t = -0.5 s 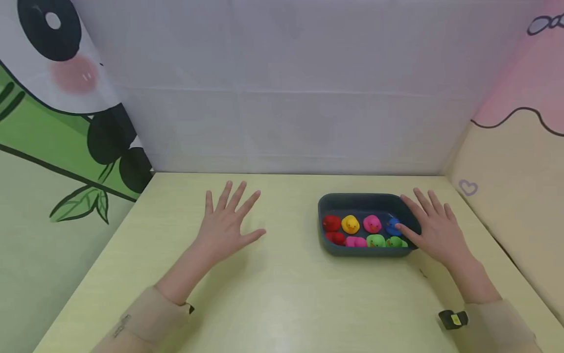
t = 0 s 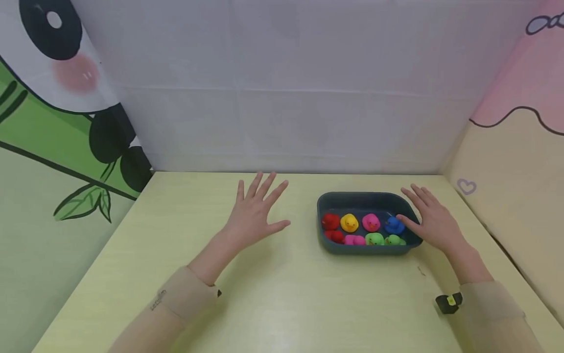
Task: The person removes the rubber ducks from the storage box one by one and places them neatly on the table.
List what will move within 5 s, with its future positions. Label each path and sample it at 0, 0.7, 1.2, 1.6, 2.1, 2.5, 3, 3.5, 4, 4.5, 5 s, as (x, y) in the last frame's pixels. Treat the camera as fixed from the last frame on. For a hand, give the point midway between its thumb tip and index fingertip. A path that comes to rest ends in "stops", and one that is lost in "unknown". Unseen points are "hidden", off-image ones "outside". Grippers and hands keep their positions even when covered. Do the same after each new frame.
red rubber duck: (330, 222) (330, 222) (330, 222) (330, 222) (333, 220) (335, 216) (335, 215) (336, 213) (333, 204) (317, 194) (301, 189)
left hand: (280, 202) (315, 203) (327, 213) (325, 215) (326, 217) (328, 213) (328, 214) (331, 212) (326, 203) (311, 193) (297, 187)

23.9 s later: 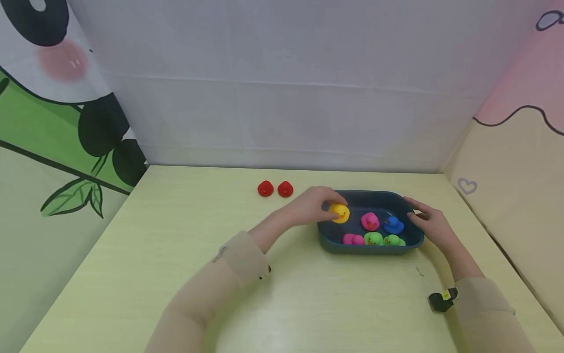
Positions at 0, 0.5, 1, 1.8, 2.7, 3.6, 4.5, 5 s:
yellow rubber duck: (339, 213) (330, 208) (315, 202) (285, 187) (255, 185) (247, 183) (247, 188) (246, 188)
left hand: (334, 212) (324, 208) (309, 202) (276, 186) (247, 183) (239, 181) stops

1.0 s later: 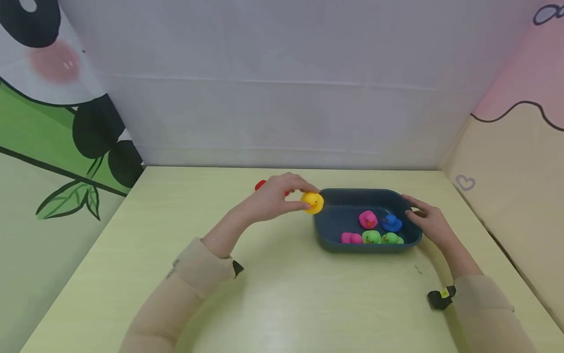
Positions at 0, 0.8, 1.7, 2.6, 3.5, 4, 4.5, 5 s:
yellow rubber duck: (312, 202) (281, 187) (252, 185) (244, 183) (245, 187) stops
left hand: (306, 201) (272, 186) (244, 183) (237, 181) (237, 184) (235, 184) (236, 180) (241, 177)

